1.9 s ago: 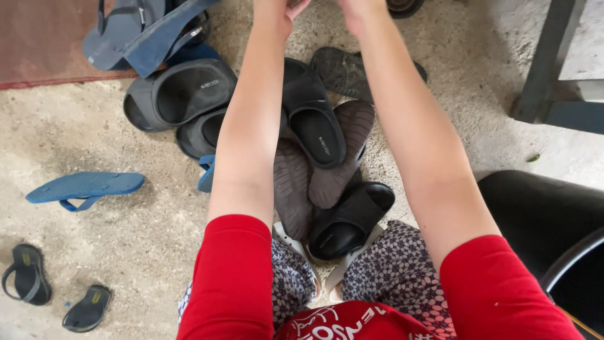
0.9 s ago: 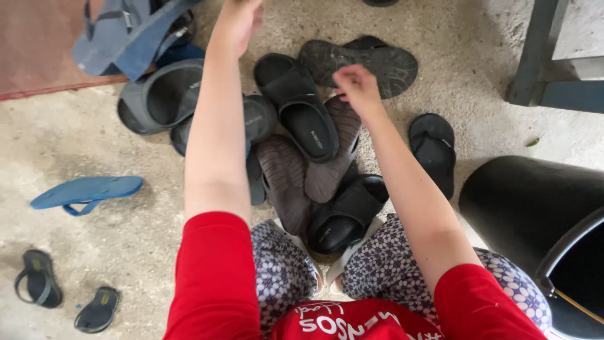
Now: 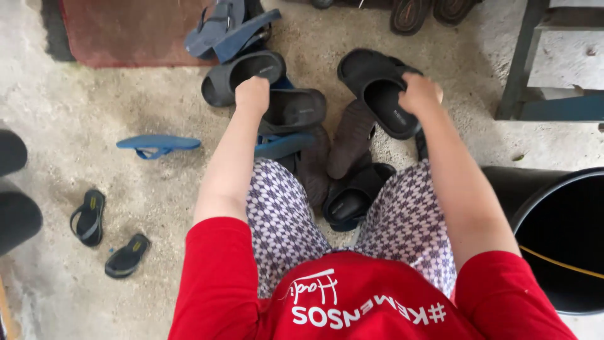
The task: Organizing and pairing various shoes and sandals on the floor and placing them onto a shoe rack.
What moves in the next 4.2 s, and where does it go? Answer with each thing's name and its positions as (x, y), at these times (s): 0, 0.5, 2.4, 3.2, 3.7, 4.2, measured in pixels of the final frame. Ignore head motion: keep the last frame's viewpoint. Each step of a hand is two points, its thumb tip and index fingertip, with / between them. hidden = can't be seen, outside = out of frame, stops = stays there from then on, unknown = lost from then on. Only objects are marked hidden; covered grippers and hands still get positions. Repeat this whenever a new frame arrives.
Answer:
dark gray slide sandal: (242, 76) (240, 87) outside hidden hidden hidden
dark gray slide sandal: (283, 110) (263, 118) (571, 6) hidden hidden hidden
black slide sandal: (380, 92) (391, 111) (394, 115) stops
black slide sandal: (357, 195) (357, 195) (357, 195) (357, 195) (357, 195) (350, 211)
left hand: (259, 92)/(261, 93) (241, 107)/(235, 97) outside (376, 21)/outside (346, 161)/(338, 140) (336, 169)/(327, 150)
right hand: (400, 96)/(403, 78) (398, 115)/(405, 97) (546, 18)/(556, 19) unknown

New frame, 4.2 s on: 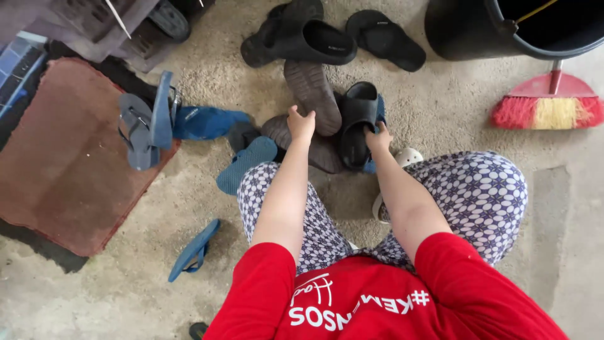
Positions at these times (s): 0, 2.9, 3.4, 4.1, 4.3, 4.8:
brown flip-flop: (313, 95) (313, 95) (284, 70) (239, 78) (206, 84) (217, 76)
brown flip-flop: (310, 147) (310, 147) (309, 137) (274, 61) (250, 80) (254, 58)
black patterned flip-flop: hidden (239, 89) (239, 89) (239, 89) (239, 89) (323, 97)
left hand: (315, 106)/(295, 98) (265, 79)/(236, 62) (299, 105)/(273, 75) (235, 83)/(251, 88) (220, 89)/(218, 96) (288, 76)/(266, 61)
right hand: (362, 124)/(377, 115) outside (299, 153)/(305, 109) (297, 56)/(280, 65) (273, 83)/(274, 79) (329, 101)/(354, 58)

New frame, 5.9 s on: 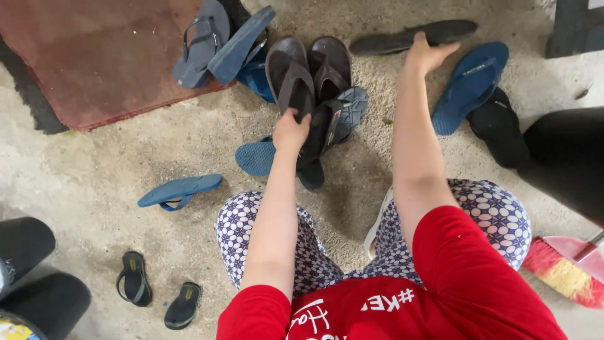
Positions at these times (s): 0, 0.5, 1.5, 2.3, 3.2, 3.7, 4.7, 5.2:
brown flip-flop: (290, 81) (258, 73) stops
black patterned flip-flop: (412, 38) (318, 91) (284, 89) stops
black patterned flip-flop: (330, 123) (292, 133) (292, 133) (292, 133) (292, 133) (292, 133) (292, 133) (312, 123)
gray-blue flip-flop: (241, 45) (241, 45) (286, 82) (286, 123) (290, 85) (226, 10) hidden hidden
gray-blue flip-flop: (201, 43) (201, 43) (201, 43) (202, 42) (313, 63) outside hidden hidden
left hand: (309, 116)/(295, 112) (273, 88)/(261, 82) (242, 97)/(246, 92) (215, 77)/(191, 80) (305, 122)/(298, 121) (245, 58)/(206, 47) unknown
right hand: (423, 32)/(464, 38) (321, 57)/(342, 65) (264, 102)/(279, 87) (284, 143)/(296, 120) (313, 89)/(326, 71) (291, 42)/outside outside (316, 101)/(323, 101)

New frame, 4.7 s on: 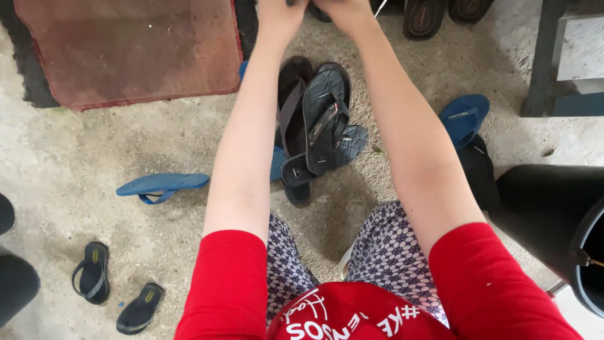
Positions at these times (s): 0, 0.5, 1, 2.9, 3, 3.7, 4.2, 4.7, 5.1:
brown flip-flop: (292, 104) (292, 104) (292, 104) (292, 104) (292, 104) (350, 103) (369, 104) stops
black patterned flip-flop: (324, 119) (330, 118) (318, 155) hidden hidden hidden hidden hidden hidden
black patterned flip-flop: (335, 154) (351, 157) (346, 186) hidden hidden hidden hidden hidden hidden
blue flip-flop with white logo: (463, 119) (463, 119) (463, 119) (463, 119) (463, 119) (517, 130) (530, 97) (500, 80) (327, 144)
right hand: (318, 4)/outside (341, 136)/(346, 138) (325, 183)/(325, 183) outside outside (489, 145)/(499, 139) (519, 90)/(544, 73) (491, 80)/(499, 71) (338, 109)/(333, 96)

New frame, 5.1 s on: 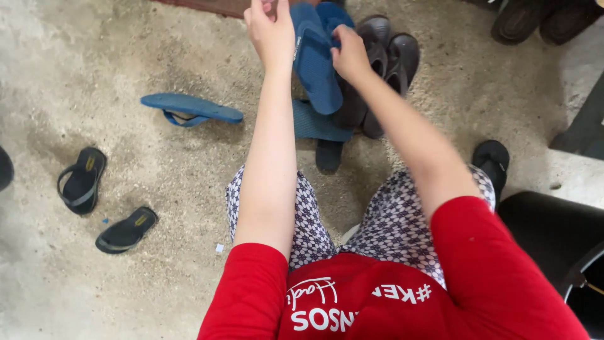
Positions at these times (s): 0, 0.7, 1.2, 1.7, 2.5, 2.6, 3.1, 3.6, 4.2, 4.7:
blue flip-flop with white logo: (315, 59) (259, 34) (259, 34) (259, 34) (259, 34) (259, 34) (259, 34) (256, 21) (268, 7) (280, 34)
blue flip-flop with white logo: (337, 21) (337, 21) (337, 21) (337, 21) (337, 21) (337, 21) (337, 21) (320, 15) (310, 29) (303, 51)
plain blue flip-flop: (192, 109) (192, 109) (199, 85) (244, 75) (245, 73) (245, 72) (254, 73) (224, 62) (245, 55) (242, 42)
plain blue flip-flop: (316, 122) (302, 128) (313, 79) (293, 76) (287, 79) (289, 79) (298, 67) (261, 67) (259, 27) (264, 21)
left hand: outside (210, 57)/(198, 68) (201, 84)/(198, 85) (255, 73)/(258, 67) (261, 79)/(264, 67) (261, 80)/(265, 67) (270, 82)/(273, 72) (251, 67)/(239, 68) (282, 48)/(274, 45) (290, 52)/(267, 39)
right hand: (332, 52)/(331, 36) (306, 121)/(295, 110) (313, 74)/(309, 65) (329, 66)/(329, 34) (297, 82)/(300, 68) (308, 76)/(304, 65) (315, 70)/(315, 61) (291, 67)/(300, 50) (285, 72)/(284, 40) (358, 51)/(366, 41)

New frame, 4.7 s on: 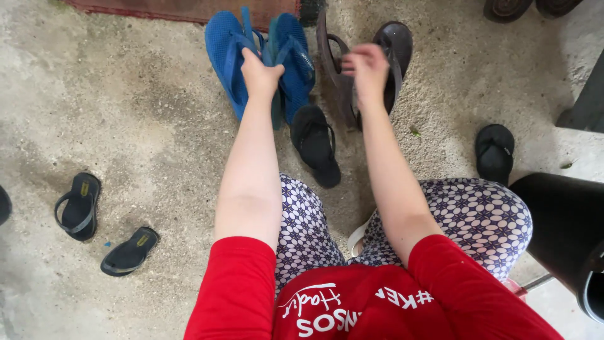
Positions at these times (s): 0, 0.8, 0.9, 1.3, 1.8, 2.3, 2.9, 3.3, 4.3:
brown flip-flop: (333, 71) (326, 65) (322, 64) (332, 79) outside hidden hidden hidden hidden
brown flip-flop: (391, 64) (369, 63) (364, 63) (382, 64) hidden hidden hidden hidden hidden
blue flip-flop with white logo: (274, 66) (270, 72) (272, 72) (249, 66) outside hidden hidden hidden hidden
blue flip-flop with white logo: (293, 64) (289, 76) (290, 75) (276, 84) outside hidden hidden hidden hidden
plain blue flip-flop: (231, 64) (227, 75) (227, 77) (203, 93) (162, 279) outside hidden hidden hidden
plain blue flip-flop: (250, 36) (248, 47) (248, 48) (223, 59) (214, 186) (271, 267) outside hidden hidden
left hand: (280, 66)/(256, 55) (272, 74)/(244, 58) (271, 74)/(244, 61) (259, 79)/(228, 70) (275, 208)/(212, 197) outside outside unknown
right hand: (349, 61)/(357, 50) (340, 67)/(352, 60) (335, 68)/(347, 58) (351, 73)/(360, 74) (480, 216)/(494, 187) outside outside outside unknown

